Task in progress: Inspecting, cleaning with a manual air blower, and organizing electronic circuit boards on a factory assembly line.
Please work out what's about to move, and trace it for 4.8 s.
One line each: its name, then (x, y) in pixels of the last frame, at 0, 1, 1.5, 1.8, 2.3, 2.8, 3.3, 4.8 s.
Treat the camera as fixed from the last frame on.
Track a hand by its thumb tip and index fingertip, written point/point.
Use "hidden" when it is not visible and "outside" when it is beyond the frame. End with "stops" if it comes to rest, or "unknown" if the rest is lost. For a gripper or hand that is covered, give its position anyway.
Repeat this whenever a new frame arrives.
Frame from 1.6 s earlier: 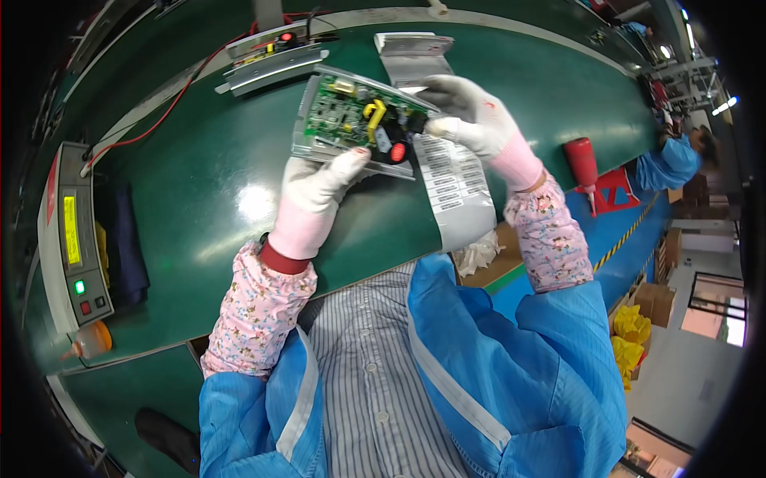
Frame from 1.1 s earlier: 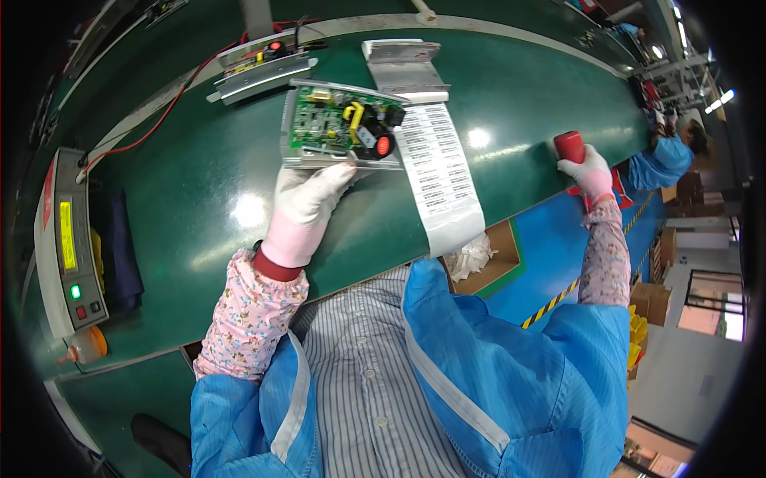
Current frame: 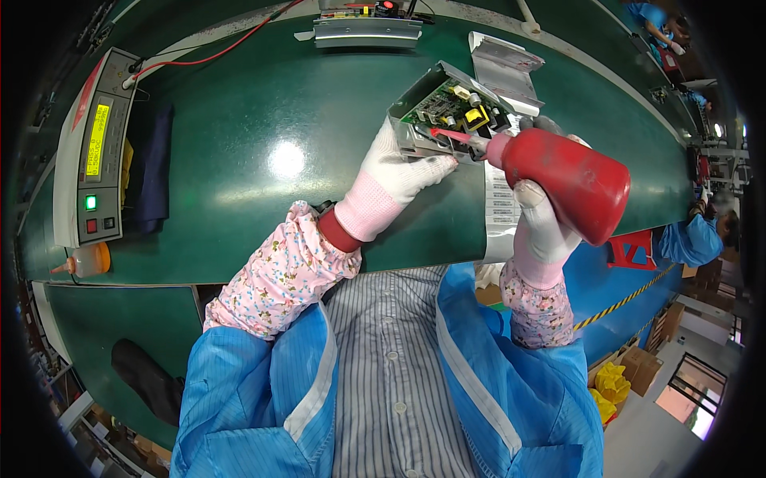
green circuit board in metal tray: (452, 114) (440, 105) (441, 103) (434, 110) (434, 133) (436, 134) (428, 126) (430, 185)
red squeeze bottle with nozzle: (560, 179) (574, 198) (574, 198) (573, 181) (640, 219) (625, 204) (617, 216) (612, 154)
left hand: (448, 163)/(442, 118) (434, 131)/(432, 98) (428, 130)/(435, 100) (413, 133)/(444, 104) (447, 198)/(432, 76) (449, 198)/(441, 84) (423, 173)/(446, 133) (422, 141)/(439, 148)
right hand: (506, 190)/(572, 142) (541, 200)/(587, 163) (550, 200)/(581, 168) (596, 198)/(566, 152) (632, 228)/(636, 172) (589, 203)/(626, 166) (583, 197)/(627, 181) (590, 157)/(600, 122)

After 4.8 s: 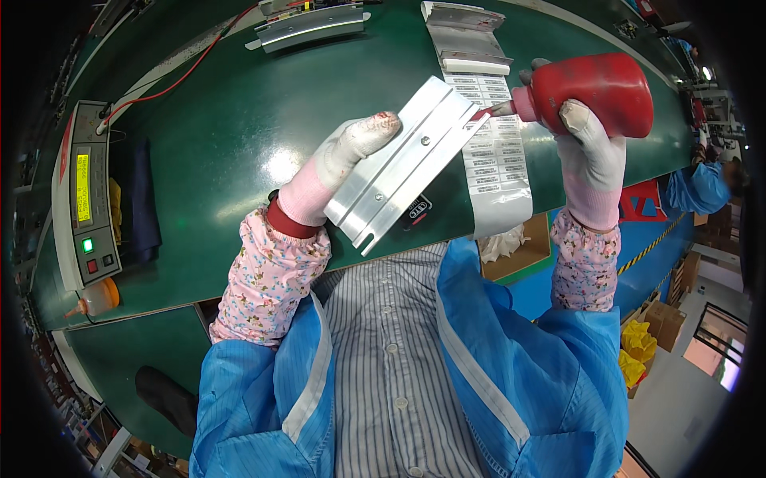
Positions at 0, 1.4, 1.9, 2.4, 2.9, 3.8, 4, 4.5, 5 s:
green circuit board in metal tray: (405, 165) (393, 150) (393, 150) (393, 150) (376, 131) (357, 95) (329, 28) (311, 20) (311, 20)
green circuit board in metal tray: (309, 20) (328, 7) outside (217, 0) (174, 32) stops
red squeeze bottle with nozzle: (586, 96) (620, 167) stops
black test cable with plug: hidden outside (381, 2) (396, 34) (398, 38) (391, 59) outside stops
left hand: (381, 122)/(408, 126) (335, 18)/outside (310, 21)/outside (227, 15)/outside (371, 165)/(368, 140) (354, 114)/(346, 104) (327, 46)/(321, 34) (202, 79)/(170, 56) (94, 238)/(73, 245)
right hand: (568, 106)/(573, 68) outside (380, 27)/(392, 27) (385, 60)/(387, 55) (392, 54)/(401, 59) (406, 68)/(409, 62) (416, 78)/(415, 61) (413, 82)/(411, 67) (421, 81)/(418, 66)

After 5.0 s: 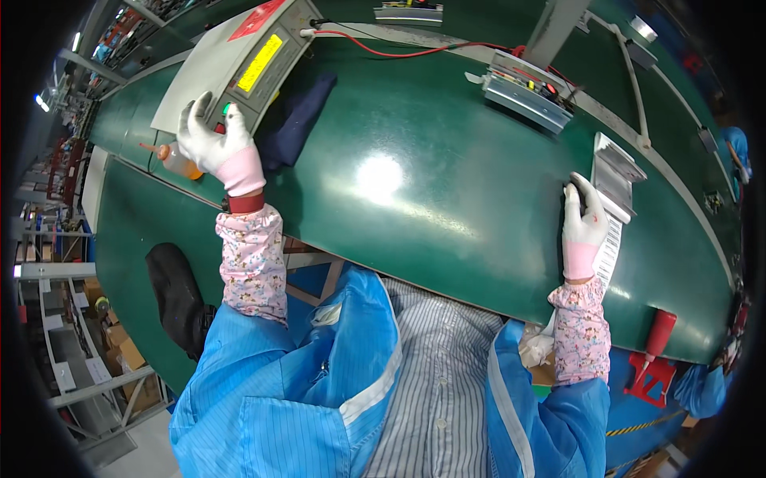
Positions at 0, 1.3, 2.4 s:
empty aluminium tray: (616, 173) (616, 173) (648, 191)
strip of barcode labels: (607, 253) (592, 265) (583, 267)
left hand: (233, 108)/(208, 95) (590, 297)/(584, 298) (588, 201)/(603, 166)
right hand: (570, 192)/(572, 178) (583, 312)/(594, 299) (637, 220)/(664, 202)

